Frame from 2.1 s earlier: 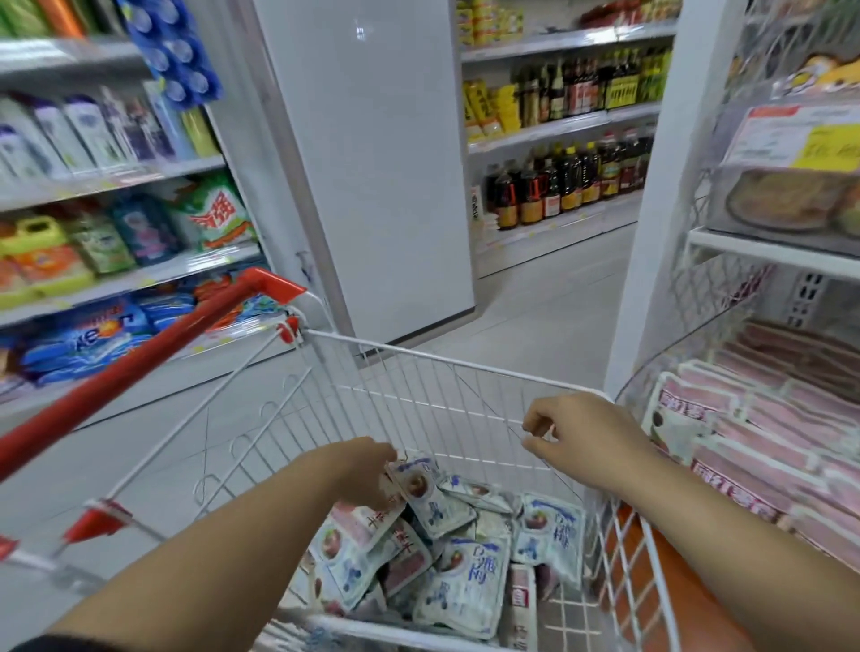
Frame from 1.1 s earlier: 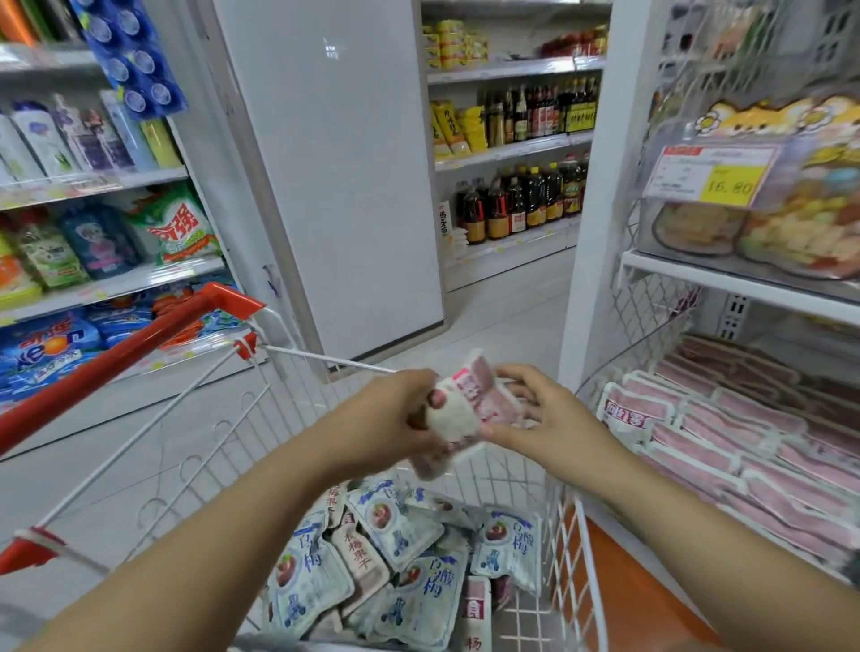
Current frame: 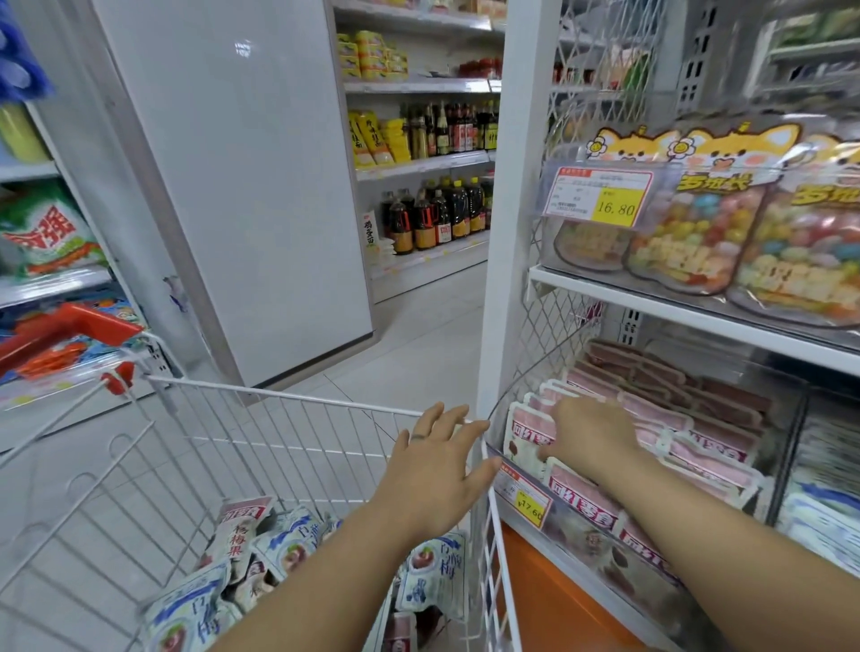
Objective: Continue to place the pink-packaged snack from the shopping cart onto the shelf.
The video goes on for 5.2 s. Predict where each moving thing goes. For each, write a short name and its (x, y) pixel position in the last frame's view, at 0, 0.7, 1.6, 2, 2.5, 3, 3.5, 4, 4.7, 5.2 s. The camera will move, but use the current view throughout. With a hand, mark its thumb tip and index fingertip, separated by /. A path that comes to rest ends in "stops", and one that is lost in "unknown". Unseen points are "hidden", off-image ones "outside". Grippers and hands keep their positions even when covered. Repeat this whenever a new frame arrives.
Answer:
pink snack packet: (235, 531) (235, 531) (251, 515) (264, 516) (403, 422) (581, 411) (560, 392) (545, 418) (548, 420) (539, 437)
left hand: (496, 459)/(486, 416) (426, 455)/(426, 423) (265, 567)/(235, 511) (238, 546)/(232, 551) (370, 454)/(383, 417) (526, 451)/(541, 389) (523, 412)/(519, 346) (529, 435)/(537, 371) (524, 433)/(542, 408) (387, 515)/(405, 501)
right hand: (533, 446)/(557, 433) (456, 446)/(449, 426) (387, 485)/(391, 473) (389, 485)/(390, 471) (435, 391)/(406, 410) (564, 411)/(564, 403) (547, 394)/(547, 380) (532, 434)/(533, 372) (559, 438)/(544, 402) (438, 464)/(434, 444)

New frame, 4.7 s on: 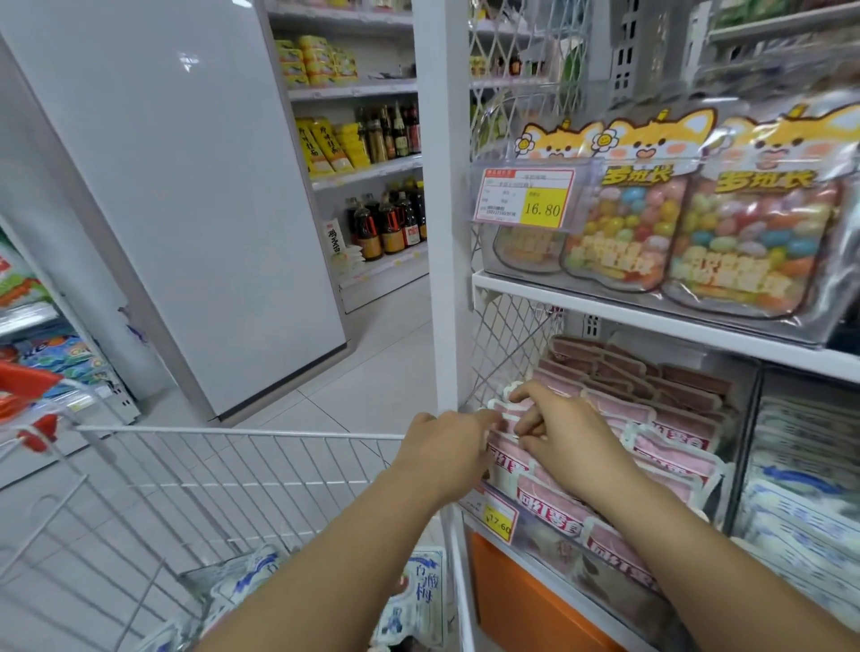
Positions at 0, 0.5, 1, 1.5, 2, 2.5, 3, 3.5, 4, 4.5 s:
pink snack packet: (507, 430) (490, 454) (490, 454) (490, 454) hidden hidden hidden hidden hidden hidden
pink snack packet: outside outside outside (364, 556) (502, 416) (503, 448) (502, 456) (505, 454) (512, 456) (509, 460)
left hand: (487, 443)/(505, 414) (349, 548)/(370, 528) outside/(347, 651) (351, 524)/(339, 529) (490, 376)/(488, 376) (494, 417)/(496, 419) (487, 442)/(500, 442) (480, 454)/(495, 442) (474, 442)/(501, 425) (467, 453)/(501, 427)
right hand: (524, 444)/(505, 409) (395, 489)/(388, 470) (396, 493)/(392, 482) (408, 483)/(403, 472) (488, 439)/(490, 410) (498, 444)/(520, 440) (509, 443)/(520, 463) (515, 452)/(519, 468) (520, 454)/(521, 469) (529, 451)/(532, 475)

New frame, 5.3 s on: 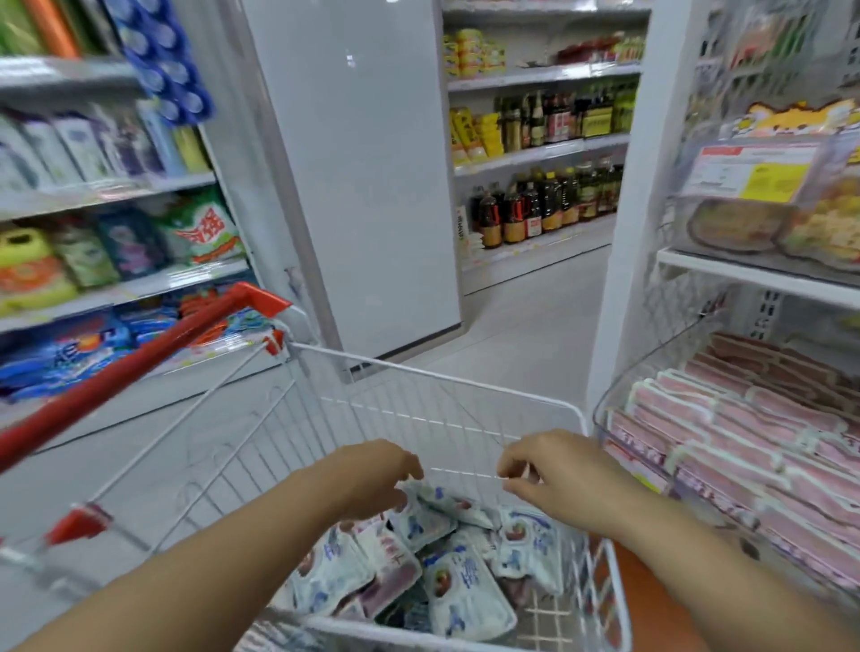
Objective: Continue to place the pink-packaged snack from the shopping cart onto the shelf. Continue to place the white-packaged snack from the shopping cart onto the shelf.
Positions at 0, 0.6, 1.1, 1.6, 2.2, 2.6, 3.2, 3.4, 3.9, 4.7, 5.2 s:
white and blue snack packet: (419, 519) (420, 524) (429, 448) outside outside outside outside outside outside outside outside
white and blue snack packet: (457, 504) (457, 504) (457, 504) (457, 504) (457, 504) (457, 504) (457, 504) (457, 504) (457, 504) (457, 504) (477, 507)
left hand: (409, 496)/(422, 471) (421, 507)/(391, 472) (425, 443)/(407, 419) outside outside outside outside outside outside (530, 464)/(534, 452) (464, 508)/(475, 485)
right hand: (498, 482)/(498, 473) (492, 480)/(492, 467) (494, 478)/(488, 432) outside outside outside outside outside outside (597, 468)/(583, 453) (558, 450)/(546, 446)

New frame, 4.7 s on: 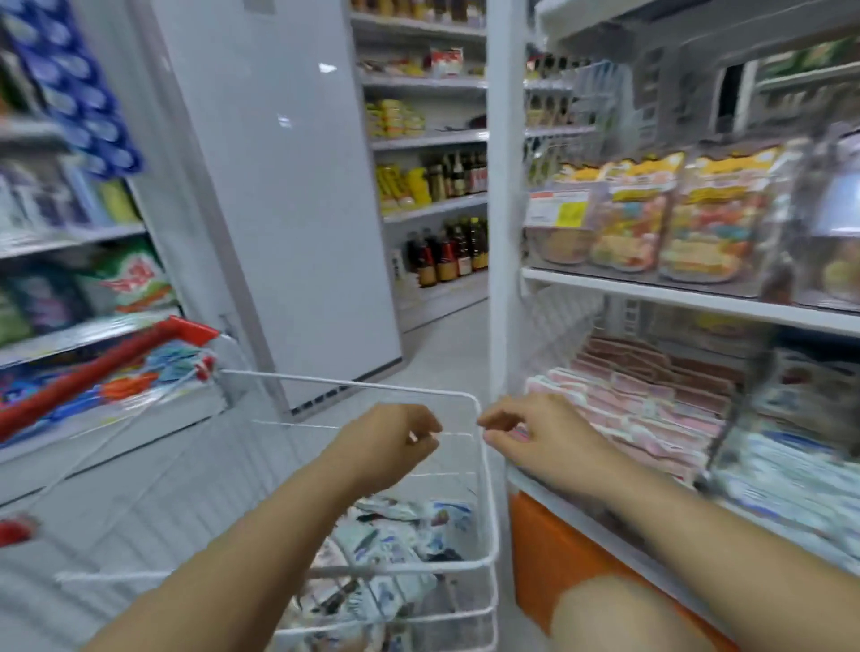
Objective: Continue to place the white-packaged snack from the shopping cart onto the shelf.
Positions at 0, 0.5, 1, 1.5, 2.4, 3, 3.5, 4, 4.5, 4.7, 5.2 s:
white and blue snack packet: (387, 508) (411, 506) (414, 467) (521, 430) outside outside outside stops
white and blue snack packet: (392, 565) (392, 565) (392, 565) (392, 565) (392, 565) (392, 565) (392, 565) (392, 565) (392, 565) (392, 565) (417, 581)
left hand: (437, 444)/(442, 436) (397, 509)/(407, 489) (392, 462)/(406, 459) (506, 448)/(510, 408) (778, 470)/(747, 410) (754, 478)/(732, 435) (754, 474)/(736, 433) (630, 445)/(628, 424) (411, 478)/(412, 471) (410, 517)/(412, 500) (390, 584)/(436, 546)
right hand: (485, 437)/(476, 428) (466, 437)/(455, 433) (462, 435)/(453, 429) (521, 452)/(516, 417) outside outside outside/(848, 440) (671, 408)/(647, 399) (436, 450)/(429, 448) (441, 446)/(438, 450) (462, 431)/(453, 436)

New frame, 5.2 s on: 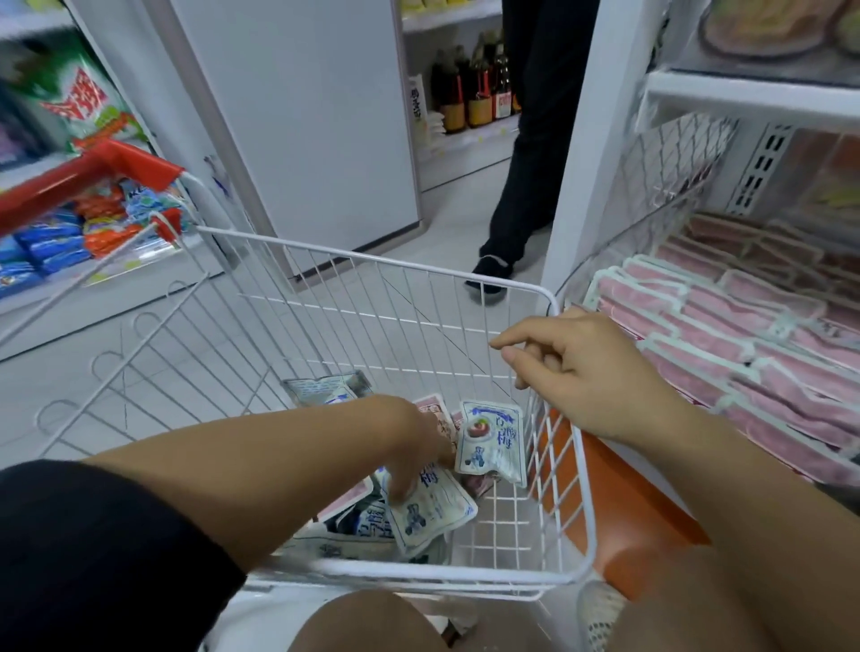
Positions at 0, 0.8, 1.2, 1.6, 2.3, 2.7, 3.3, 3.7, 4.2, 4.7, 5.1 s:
white and blue snack packet: (427, 503) (448, 398) (628, 423) outside outside outside outside outside outside outside outside
left hand: (396, 505)/(450, 460) (426, 431)/(416, 396) (619, 415)/(588, 328) outside outside outside outside outside outside outside (593, 404)/(600, 370)
right hand: (504, 353)/(488, 356) (502, 355)/(486, 344) (645, 431)/(669, 365) outside outside outside outside outside outside outside (644, 398)/(608, 371)

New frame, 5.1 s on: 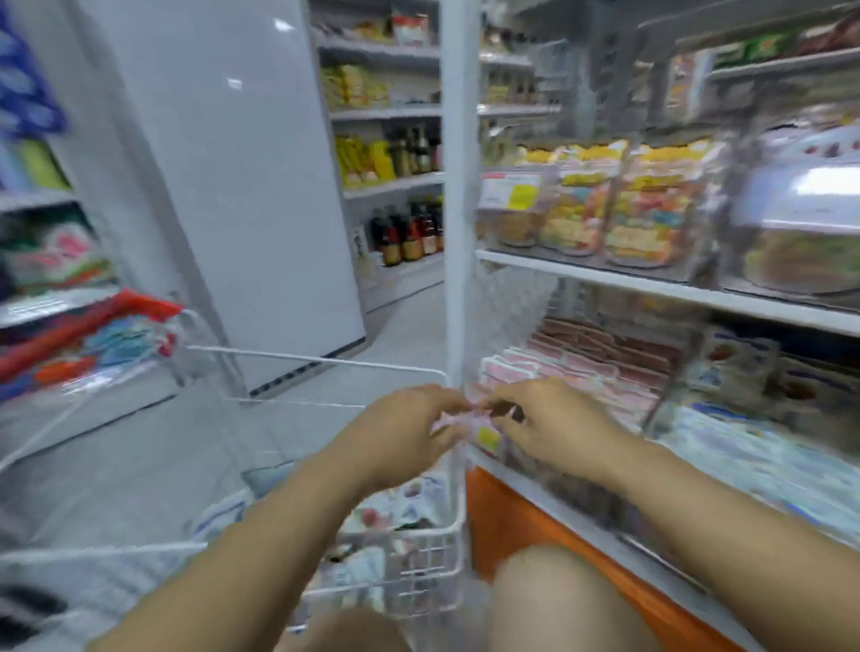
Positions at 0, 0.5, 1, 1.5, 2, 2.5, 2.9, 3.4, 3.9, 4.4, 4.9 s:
white and blue snack packet: (419, 500) (421, 499) (416, 507) (393, 463) (526, 386) (741, 416) (726, 388) (728, 395) (730, 381) stops
left hand: (464, 429)/(471, 411) (306, 474)/(308, 453) (316, 480)/(321, 461) (334, 437)/(335, 438) (528, 381)/(547, 397) (735, 398)/(716, 436) (697, 444)/(694, 407) (736, 447)/(741, 411) (747, 449)/(737, 410) (764, 444)/(730, 412) (770, 442)/(745, 415)
right hand: (495, 424)/(478, 413) (397, 509)/(379, 478) (440, 539)/(412, 492) (398, 449)/(378, 442) (532, 446)/(518, 429) (727, 450)/(734, 392) (717, 403)/(732, 375) (766, 416)/(763, 413) (824, 467)/(775, 446) (780, 450)/(793, 470) (755, 441)/(760, 417)

